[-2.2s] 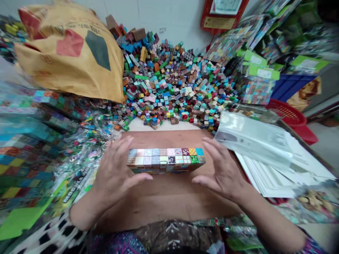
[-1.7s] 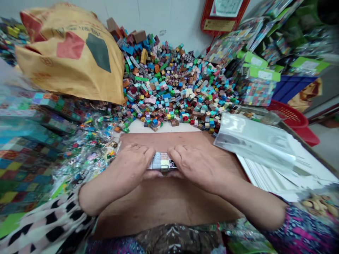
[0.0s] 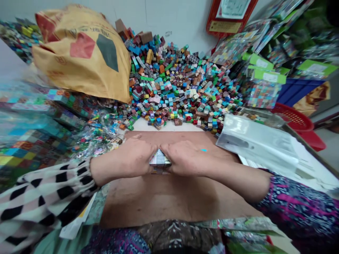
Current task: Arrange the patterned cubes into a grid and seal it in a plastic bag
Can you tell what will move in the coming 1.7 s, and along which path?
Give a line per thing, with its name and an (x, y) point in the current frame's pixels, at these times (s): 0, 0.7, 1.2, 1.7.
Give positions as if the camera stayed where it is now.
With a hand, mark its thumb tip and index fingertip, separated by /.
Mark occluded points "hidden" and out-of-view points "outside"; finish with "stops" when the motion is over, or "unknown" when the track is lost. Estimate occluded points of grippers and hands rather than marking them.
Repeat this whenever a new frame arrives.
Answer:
left hand: (157, 164)/(151, 160) (153, 164)/(148, 159) (149, 162)/(145, 159) unknown
right hand: (160, 164)/(159, 159) (153, 166)/(153, 159) (150, 168)/(148, 159) (183, 176)/(172, 142)

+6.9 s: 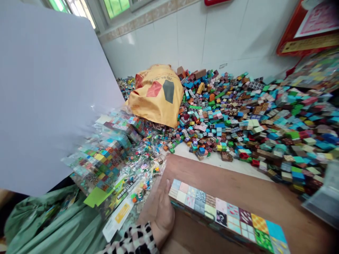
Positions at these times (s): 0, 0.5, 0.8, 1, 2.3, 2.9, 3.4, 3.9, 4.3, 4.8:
clear plastic bag: (326, 201) outside outside outside hidden hidden hidden hidden hidden hidden

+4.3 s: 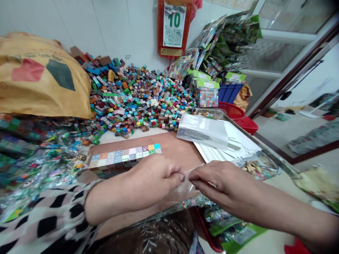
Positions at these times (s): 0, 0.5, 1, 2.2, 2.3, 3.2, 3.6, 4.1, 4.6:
clear plastic bag: (185, 193) (208, 213) (208, 216) (209, 207) (207, 208) (208, 213) (209, 214) (215, 193) (211, 171)
left hand: (181, 176)/(175, 191) (177, 182)/(172, 196) (178, 179)/(169, 190) (182, 182)/(189, 182) (183, 185)/(188, 186) (185, 189)/(190, 188) (190, 191)/(191, 191) (211, 189)/(205, 191) (209, 192)/(208, 193)
right hand: (196, 181)/(190, 187) (204, 196)/(196, 208) (200, 197)/(197, 209) (187, 179)/(194, 197) (189, 183)/(196, 202) (187, 188)/(196, 203) (198, 188)/(204, 200) unknown

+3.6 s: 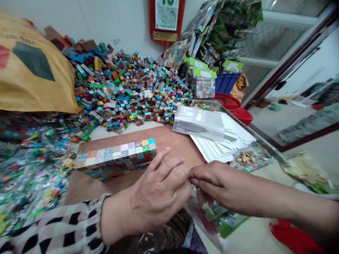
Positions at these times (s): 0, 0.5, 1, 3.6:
clear plastic bag: (206, 212) (212, 192) (208, 167) outside
left hand: (186, 189)/(186, 189) (208, 188)/(202, 190) (206, 188)/(204, 189) unknown

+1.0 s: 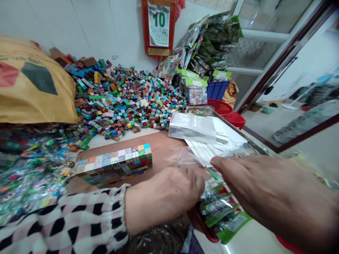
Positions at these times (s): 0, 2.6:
clear plastic bag: (196, 166) (190, 242)
right hand: (232, 181)/(216, 183) outside

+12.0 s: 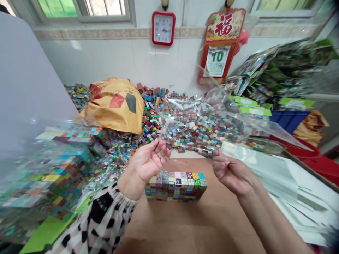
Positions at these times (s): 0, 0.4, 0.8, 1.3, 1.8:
clear plastic bag: (217, 120) (251, 135) (277, 185) (271, 233) (277, 253)
left hand: (158, 143)/(158, 140) (172, 145)/(175, 142) (206, 168)/(210, 168) (224, 188)/(229, 191) (221, 188)/(225, 192)
right hand: (213, 157)/(220, 152) (235, 166)/(244, 164) (268, 185)/(261, 179) outside/(337, 191) outside

